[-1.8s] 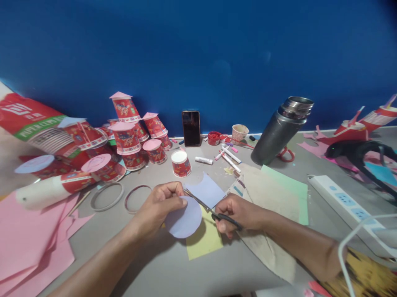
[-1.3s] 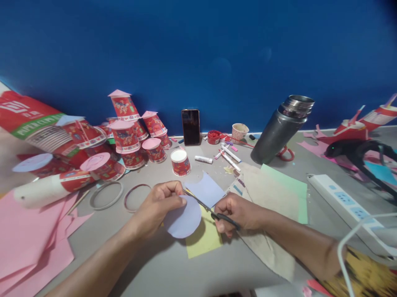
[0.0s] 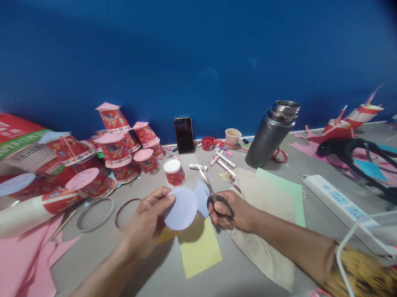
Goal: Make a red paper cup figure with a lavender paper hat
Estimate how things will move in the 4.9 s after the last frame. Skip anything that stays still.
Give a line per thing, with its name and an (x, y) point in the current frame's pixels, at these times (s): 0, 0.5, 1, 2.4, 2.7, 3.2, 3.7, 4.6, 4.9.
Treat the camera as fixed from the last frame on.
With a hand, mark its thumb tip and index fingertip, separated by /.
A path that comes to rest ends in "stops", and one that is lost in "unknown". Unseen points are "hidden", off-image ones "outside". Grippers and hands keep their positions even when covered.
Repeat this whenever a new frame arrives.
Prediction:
lavender paper circle: (181, 209) (181, 205) (189, 217) (185, 216) (179, 210) (197, 197) (193, 201) (194, 206) (133, 209)
black-handled scissors: (212, 194) (209, 189) (208, 194) (221, 185) (216, 189) (221, 186) (224, 184) (227, 185) (228, 183)
lavender paper sheet with cutout: (202, 198) (202, 198) (202, 198) (202, 198) (202, 198) (202, 198) (204, 193) (200, 190) (127, 224)
left hand: (180, 195)/(173, 201) (180, 192)/(171, 198) (196, 206)/(193, 205) (189, 205)/(191, 202) (181, 199)/(178, 198) (194, 206)/(198, 208) (196, 220)/(203, 227) (204, 208)/(206, 215) (129, 205)/(141, 199)
right hand: (215, 205)/(212, 214) (207, 198)/(207, 207) (196, 215)/(201, 204) (220, 197)/(227, 192) (223, 195)/(222, 184) (227, 190)/(228, 182) (229, 190)/(234, 189) (234, 190)/(234, 187) (233, 189)/(235, 184)

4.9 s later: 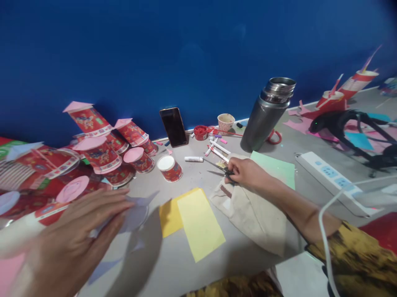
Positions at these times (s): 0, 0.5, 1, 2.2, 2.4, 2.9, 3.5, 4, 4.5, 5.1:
lavender paper circle: (131, 214) (182, 212) (193, 200) (196, 201) (196, 201) (192, 207) stops
lavender paper sheet with cutout: (127, 231) (142, 214) stops
white marker with red tip: (220, 155) (220, 155) (220, 155) (220, 155) (220, 155) (217, 149) (207, 199) (205, 204) (201, 208) (201, 209)
left hand: (125, 214)/(136, 205) (189, 200)/(187, 200) (186, 199)/(189, 195) (196, 216)/(205, 206) (197, 219)/(204, 212) (205, 234)/(211, 241) (197, 238)/(204, 238) (203, 242)/(204, 234) (205, 242)/(204, 234) (200, 238)/(203, 224)
right hand: (230, 177)/(231, 172) (230, 177)/(232, 175) (229, 177)/(232, 175) (245, 181)/(245, 181) (236, 165)/(238, 169) (219, 153)/(216, 146) (201, 206)/(195, 203) (200, 205)/(197, 206) (195, 212)/(191, 212) (196, 210)/(192, 211)

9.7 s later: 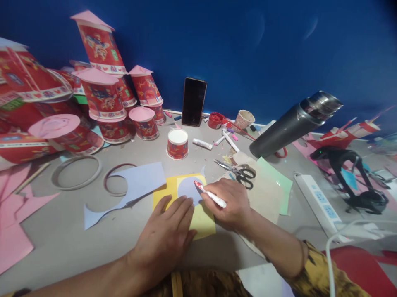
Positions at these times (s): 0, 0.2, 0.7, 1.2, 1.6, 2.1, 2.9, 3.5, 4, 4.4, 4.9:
white marker with red tip: (211, 195) (208, 194) (201, 199) (208, 195) (218, 192) (215, 195) (201, 199) (209, 195) (220, 192) (217, 194) (206, 201)
right hand: (203, 193)/(203, 192) (201, 194)/(200, 193) (194, 200)/(193, 196) (201, 194)/(201, 192) (212, 190)/(210, 192) (208, 192)/(208, 194) (195, 199)/(194, 198) (203, 194)/(202, 193) (213, 188)/(212, 191) (211, 190)/(211, 193) (199, 200)/(198, 199)

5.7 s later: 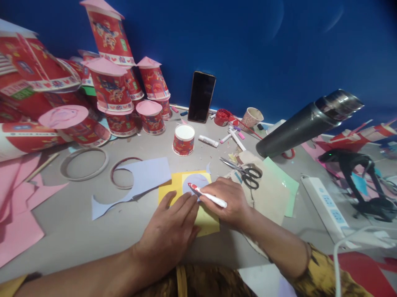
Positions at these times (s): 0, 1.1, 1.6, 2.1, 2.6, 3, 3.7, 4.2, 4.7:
white marker with red tip: (208, 196) (225, 188) (221, 192) (225, 188) (225, 187) (226, 187) (212, 193) stops
right hand: (201, 196)/(199, 195) (217, 188)/(216, 189) (214, 191)/(213, 193) (218, 186)/(217, 189) (220, 185)/(219, 189) (219, 185)/(218, 188) (205, 193)/(203, 194) (206, 191)/(203, 190) (204, 192)/(202, 190)

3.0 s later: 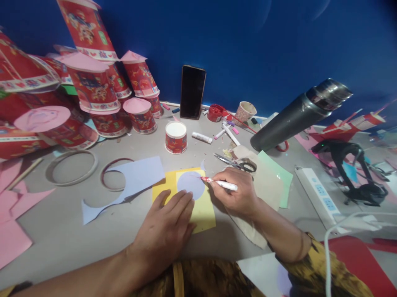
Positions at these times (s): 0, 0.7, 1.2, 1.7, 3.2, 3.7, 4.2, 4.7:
white marker with red tip: (220, 183) (205, 190) (206, 188) (205, 187) (206, 186) (202, 187) (209, 180) (220, 170)
right hand: (213, 181)/(212, 185) (199, 190)/(197, 191) (199, 189)/(197, 188) (197, 189)/(195, 188) (201, 185)/(198, 186) (196, 189)/(193, 187) (203, 180)/(201, 180) (216, 170)/(215, 172)

